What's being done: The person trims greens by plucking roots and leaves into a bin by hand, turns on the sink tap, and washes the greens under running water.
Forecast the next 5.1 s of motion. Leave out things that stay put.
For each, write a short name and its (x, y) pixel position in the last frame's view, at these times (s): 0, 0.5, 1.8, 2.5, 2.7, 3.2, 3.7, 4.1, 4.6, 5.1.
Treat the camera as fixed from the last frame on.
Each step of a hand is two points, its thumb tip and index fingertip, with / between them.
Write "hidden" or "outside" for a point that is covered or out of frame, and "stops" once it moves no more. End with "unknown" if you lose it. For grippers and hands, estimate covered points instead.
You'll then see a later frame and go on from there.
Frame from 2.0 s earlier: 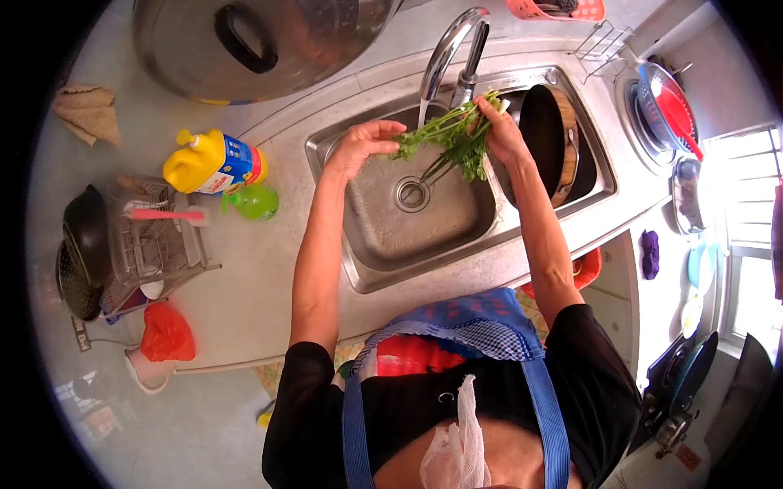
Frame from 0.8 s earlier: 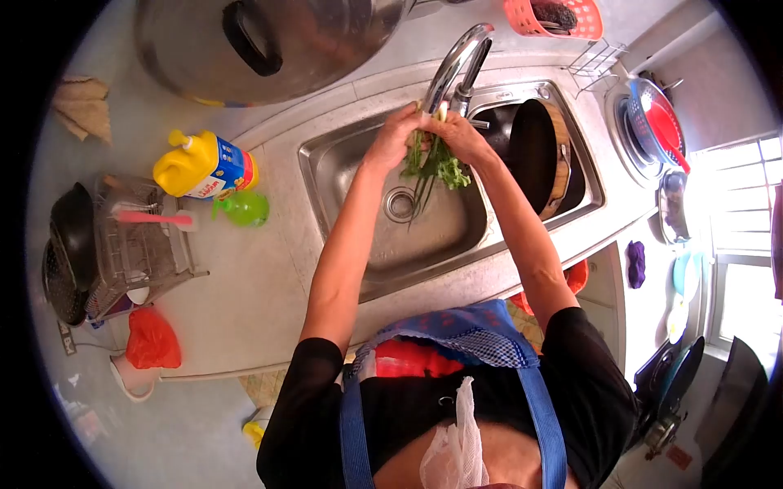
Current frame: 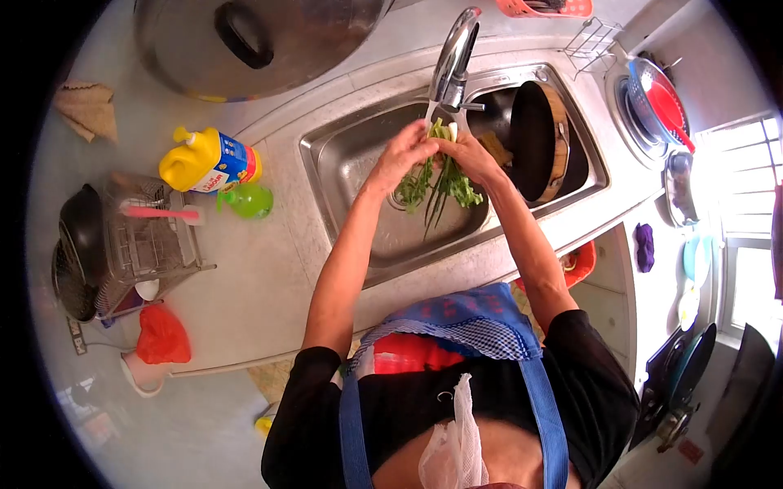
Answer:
bunch of leafy greens and scallions: (438, 169) (431, 172) (418, 170) (419, 171) (422, 169) stops
left hand: (433, 140)/(434, 122) (411, 160)/(421, 150) (406, 142)/(412, 141) (409, 142)/(413, 138) (416, 142)/(419, 138) (415, 140)/(417, 139) (418, 140)/(416, 140) stops
right hand: (431, 142)/(425, 146) (417, 140)/(414, 142) (422, 136)/(414, 135) (418, 135)/(412, 139) (420, 133)/(408, 136) (426, 129)/(407, 127) (429, 130)/(416, 125) (436, 124)/(421, 123) (430, 127)/(415, 127) (430, 132)/(421, 135)

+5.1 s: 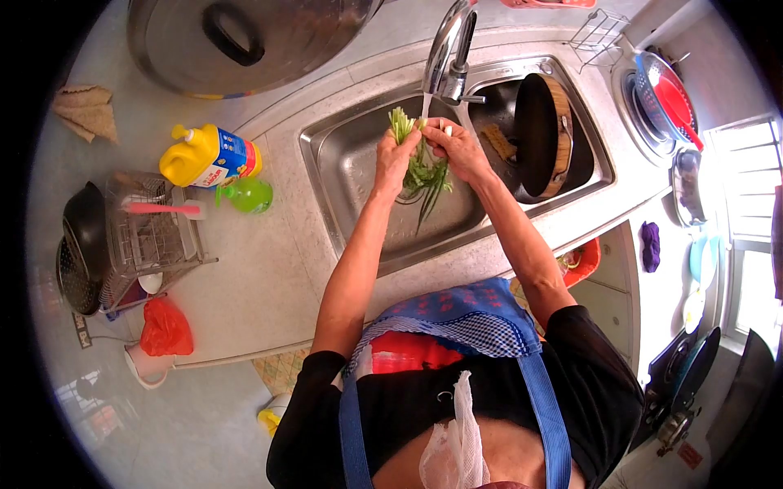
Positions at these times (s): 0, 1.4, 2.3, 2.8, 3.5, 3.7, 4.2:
bunch of leafy greens and scallions: (418, 159) (421, 152) (416, 154) (417, 160) (402, 142) (418, 154) (422, 152)
left hand: (417, 131)/(418, 130) (411, 125)/(415, 128) (426, 132)/(424, 127) (418, 130)/(423, 127) (392, 112)/(403, 117) (405, 113)/(414, 121) (424, 121)/(423, 120)
right hand: (428, 127)/(419, 129) (426, 132)/(428, 135) (433, 125)/(431, 125) (434, 123)/(430, 128) (468, 85)/(427, 104) (464, 85)/(425, 103) (432, 96)/(410, 101)

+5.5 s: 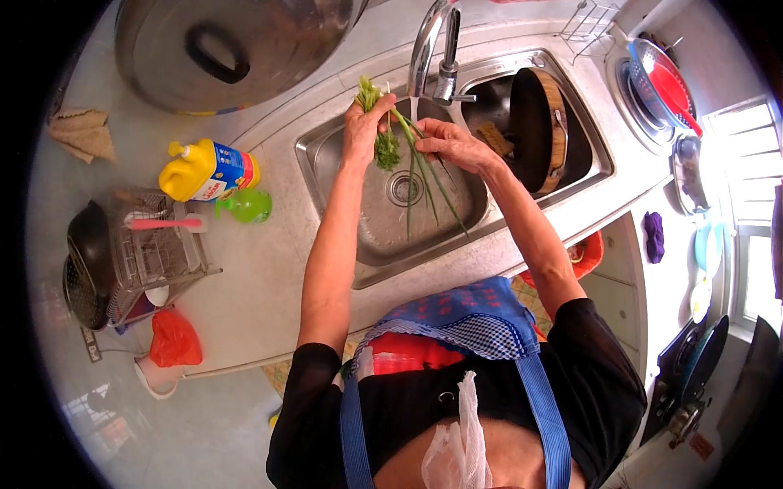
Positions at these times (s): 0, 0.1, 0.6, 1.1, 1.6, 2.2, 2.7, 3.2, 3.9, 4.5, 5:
bunch of leafy greens and scallions: (391, 132) (394, 132) (433, 130) (360, 124) (381, 145) (421, 150) (420, 166) (422, 159) (415, 163) (411, 162) (409, 164)
left hand: (395, 96)/(388, 102) (396, 95)/(391, 100) (433, 92)/(432, 99) (348, 87)/(350, 94) (386, 111)/(382, 119) (429, 127)/(431, 131) (431, 143)/(433, 145) (425, 131)/(430, 133) (431, 154)/(431, 129) (423, 148)/(422, 125) (406, 146)/(423, 142)
right hand: (416, 139)/(413, 143) (420, 138)/(417, 144) (449, 124)/(448, 135) (407, 142)/(392, 139) (441, 142)/(433, 133) (442, 111)/(427, 110) (413, 123)/(407, 120) (436, 102)/(411, 112) (447, 119)/(424, 124) (424, 142)/(412, 140) (425, 119)/(413, 124)

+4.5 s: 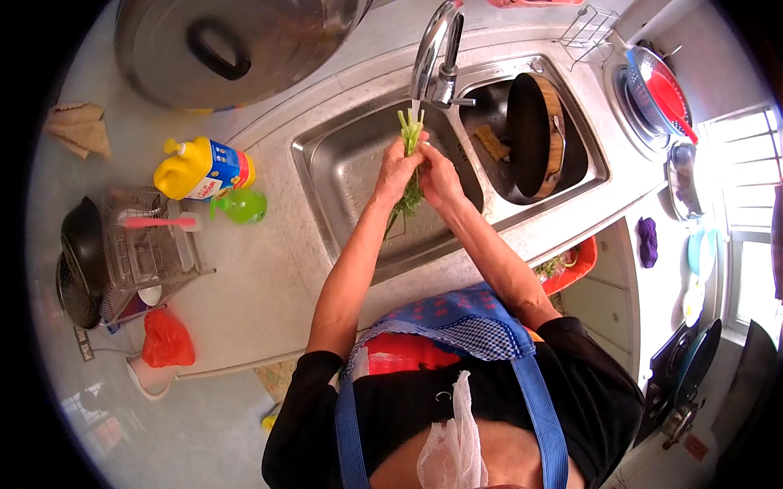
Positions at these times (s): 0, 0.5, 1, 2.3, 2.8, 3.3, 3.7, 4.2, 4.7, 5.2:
bunch of leafy greens and scallions: (410, 165) (408, 168) (410, 165) (434, 125) (423, 129) (416, 141) (427, 133) (450, 116) (408, 128) (426, 123)
left hand: (422, 151)/(422, 128) (405, 149)/(422, 145) (421, 138)/(427, 137) (412, 120)/(415, 115) (394, 128)/(405, 121) (406, 140)/(416, 132) (405, 134)/(425, 125) (425, 117)/(432, 110) (367, 177)/(373, 171) (405, 226)/(409, 220)
right hand: (423, 145)/(411, 142) (425, 122)/(413, 127) (423, 111)/(420, 127) (447, 81)/(437, 95) (444, 75)/(431, 89) (441, 77)/(434, 90) (467, 72)/(455, 84) (484, 67)/(469, 75) (432, 75)/(423, 86) (459, 79)/(444, 87)

